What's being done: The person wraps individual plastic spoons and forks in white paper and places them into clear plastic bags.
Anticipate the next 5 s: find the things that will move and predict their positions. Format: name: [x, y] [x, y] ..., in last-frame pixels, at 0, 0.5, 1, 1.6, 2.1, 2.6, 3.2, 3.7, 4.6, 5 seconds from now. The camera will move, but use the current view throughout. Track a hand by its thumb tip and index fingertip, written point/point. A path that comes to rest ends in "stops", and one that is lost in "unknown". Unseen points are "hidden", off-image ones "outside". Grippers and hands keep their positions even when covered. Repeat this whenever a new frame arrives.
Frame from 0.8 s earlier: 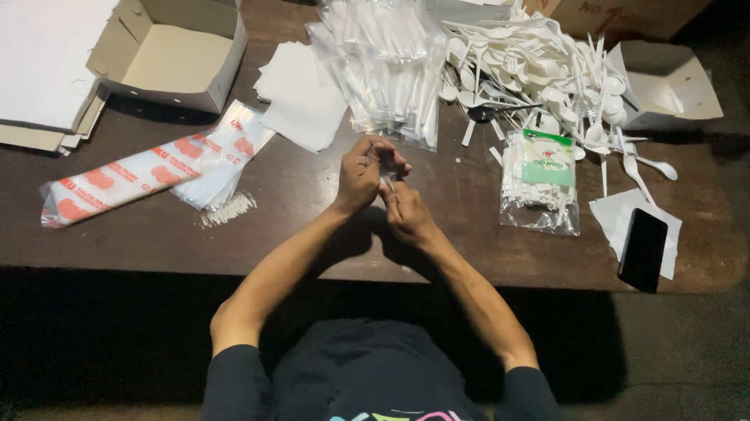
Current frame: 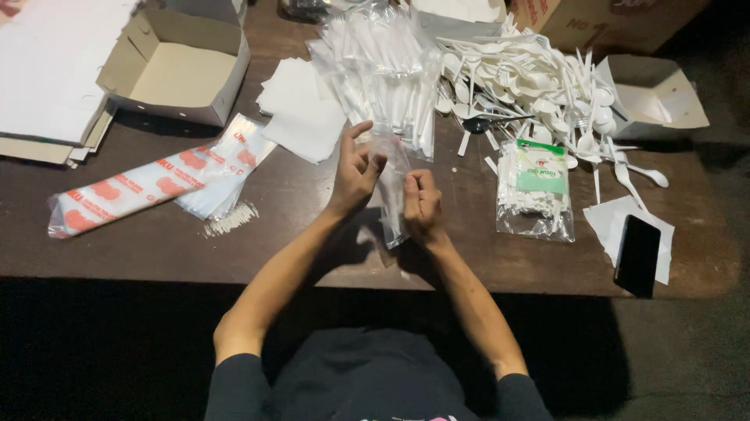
clear plastic bag with wrapped cutlery: [390, 191] [374, 172] [363, 156] [356, 144] [366, 147] [365, 144] [365, 143] [370, 137] [378, 127] [374, 132]
left hand: [386, 156]/[370, 126] [365, 135]/[367, 129] [342, 121]/[345, 118] [319, 119]/[316, 114] [327, 123]/[322, 117] [326, 121]/[318, 104] [340, 125]/[334, 105] [372, 142]/[331, 106] [392, 160]/[345, 113] [368, 141]/[319, 97]
right hand: [413, 178]/[406, 179] [387, 154]/[387, 158] [383, 181]/[382, 164] [385, 176]/[387, 189] [413, 161]/[401, 178] [407, 166]/[398, 180] [390, 174]/[388, 186] [394, 171]/[392, 188] [406, 169]/[401, 185] [402, 171]/[398, 187]

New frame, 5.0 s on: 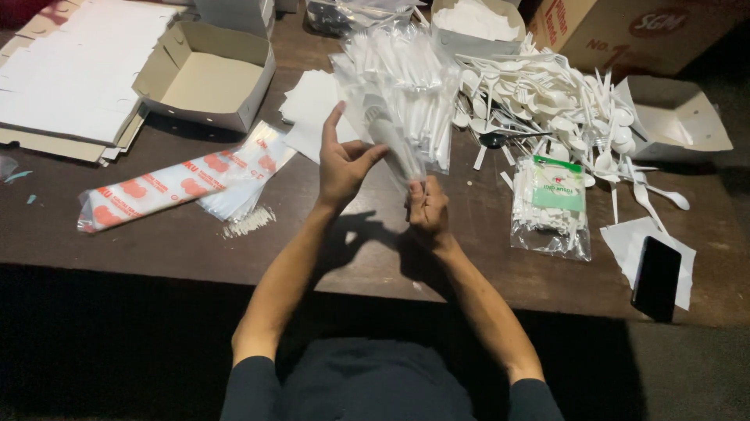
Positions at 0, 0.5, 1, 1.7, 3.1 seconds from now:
clear plastic bag with wrapped cutlery: [391, 140] [378, 156] [379, 166] [379, 183] [396, 104]
left hand: [386, 149]/[340, 105] [384, 149]/[343, 108] [371, 132]/[369, 129] [384, 144]/[380, 144] [391, 159]/[384, 129]
right hand: [417, 180]/[413, 195] [404, 186]/[402, 197] [402, 187]/[401, 193] [387, 205]/[407, 213] [414, 116]/[415, 107]

